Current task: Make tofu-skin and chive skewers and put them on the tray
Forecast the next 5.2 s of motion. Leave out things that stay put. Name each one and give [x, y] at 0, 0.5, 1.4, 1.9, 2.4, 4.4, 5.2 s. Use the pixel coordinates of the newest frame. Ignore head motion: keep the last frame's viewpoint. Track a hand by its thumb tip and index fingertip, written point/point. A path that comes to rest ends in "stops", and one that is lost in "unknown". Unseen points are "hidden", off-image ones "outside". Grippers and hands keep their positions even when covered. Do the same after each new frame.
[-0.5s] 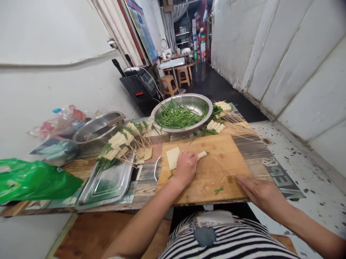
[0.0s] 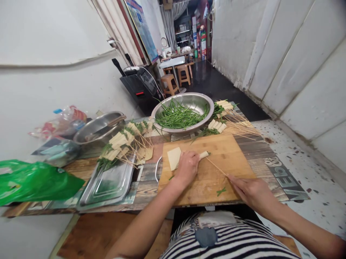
tofu-skin roll with chives: [202, 155] [202, 155] [203, 156] [214, 139] [218, 144] stops
bamboo skewer: [222, 171] [222, 171] [213, 164] [229, 150] [239, 152] stops
left hand: [199, 158]/[200, 160] [198, 157]/[199, 160] [200, 159]/[202, 159] [212, 146]/[212, 147] [208, 158]/[209, 152] [162, 110]/[167, 111] [177, 100]/[180, 100]
right hand: [235, 183]/[228, 178] [234, 182]/[227, 176] [217, 166]/[215, 167] [231, 150]/[229, 150] unknown

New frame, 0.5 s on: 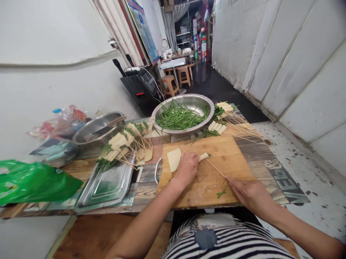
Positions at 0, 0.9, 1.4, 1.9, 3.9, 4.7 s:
tofu-skin roll with chives: [202, 157] [202, 157] [214, 140] [218, 146] stops
bamboo skewer: [222, 173] [213, 166] [229, 152] [239, 154] stops
left hand: [198, 159]/[199, 162] [200, 161]/[201, 161] [212, 147]/[212, 148] [208, 160]/[210, 154] [163, 112]/[168, 112] [178, 101]/[181, 101]
right hand: [235, 185]/[227, 178] [217, 168]/[215, 169] [231, 152]/[229, 152] unknown

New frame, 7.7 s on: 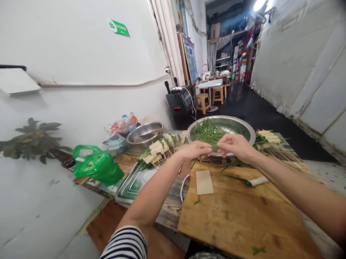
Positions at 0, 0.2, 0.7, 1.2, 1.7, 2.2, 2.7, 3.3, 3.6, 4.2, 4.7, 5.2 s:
small bunch of chives: [214, 148] [207, 171] [204, 179] [204, 180] [217, 126] [220, 127] [214, 133] [215, 131] [214, 132] [216, 133] [205, 129] [223, 127]
left hand: [215, 152]/[213, 156] [205, 176]/[209, 176] [203, 182]/[209, 184] [201, 184]/[205, 180] [214, 127]/[214, 125] [219, 131]/[218, 132] [217, 140]/[215, 132] [219, 132]/[215, 131] [214, 130]/[211, 130] [219, 130]/[213, 131] [214, 132]/[212, 126] [222, 128]/[224, 132]
right hand: [214, 145]/[219, 146] [207, 172]/[212, 172] [204, 180]/[210, 178] [207, 181]/[207, 183] [218, 124]/[221, 125] [220, 125]/[221, 124] [217, 132]/[216, 131] [213, 125]/[216, 126] [219, 136]/[223, 137] [219, 134]/[224, 137] unknown

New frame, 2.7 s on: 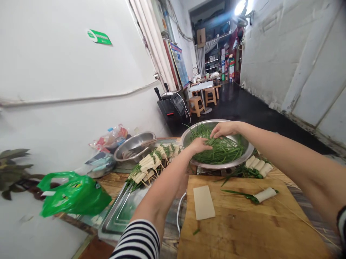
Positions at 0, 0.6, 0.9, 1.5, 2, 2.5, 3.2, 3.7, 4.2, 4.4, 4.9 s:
small bunch of chives: [210, 141] [211, 139] [210, 141] [212, 141] [199, 139] [218, 136] [216, 127] [219, 136] [216, 137] [219, 139] [213, 133]
left hand: [213, 149]/[210, 140] [214, 140]/[210, 140] [209, 138]/[206, 138] [214, 138]/[208, 140] [209, 141]/[206, 134] [217, 137]/[220, 140] [215, 130]/[219, 127] [223, 136]/[222, 139] [220, 140]/[218, 144] [222, 142]/[217, 147] [207, 128]/[211, 132]
right hand: [212, 141]/[211, 139] [207, 134]/[211, 133] [215, 145]/[220, 145] [214, 142]/[221, 145] unknown

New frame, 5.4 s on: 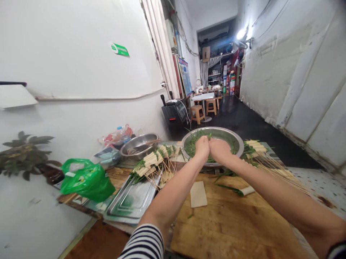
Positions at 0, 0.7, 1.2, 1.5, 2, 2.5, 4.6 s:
tofu-skin sheet: [198, 194] [198, 194] [198, 194] [197, 191] [197, 190] [197, 189] [194, 189]
small bunch of chives: [209, 139] [199, 175] [199, 195] [199, 197] [199, 196] hidden hidden
left hand: [206, 136]/[210, 139] [205, 177]/[203, 180] [197, 197]/[199, 198] [195, 200]/[198, 200] [197, 201]/[198, 199] [195, 195]/[198, 193] [195, 198]/[195, 201]
right hand: [208, 146]/[207, 147] [201, 174]/[199, 175] [203, 196]/[200, 198] [202, 204]/[203, 203] [200, 197]/[199, 198] [201, 192]/[202, 197] [196, 195]/[200, 201]

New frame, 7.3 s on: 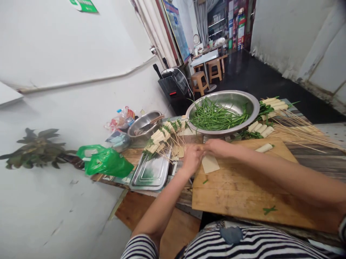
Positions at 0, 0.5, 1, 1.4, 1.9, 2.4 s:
tofu-skin roll with chives: [264, 148] [264, 148] [264, 148] [263, 151] [282, 177] [280, 175]
bamboo skewer: [289, 163] [289, 163] [283, 163] [287, 164] [309, 192] [305, 188]
tofu-skin sheet: [203, 150] [204, 147] [216, 151] [230, 141] [255, 154] [257, 156]
left hand: [204, 154]/[203, 156] [205, 151]/[203, 153] [216, 153]/[218, 155] [233, 141]/[229, 147] [258, 155]/[256, 158] [256, 158]/[253, 162]
right hand: [206, 152]/[206, 153] [207, 148]/[207, 150] [276, 160]/[276, 161] [284, 160]/[284, 165] [308, 192]/[299, 190] [307, 190]/[298, 191]

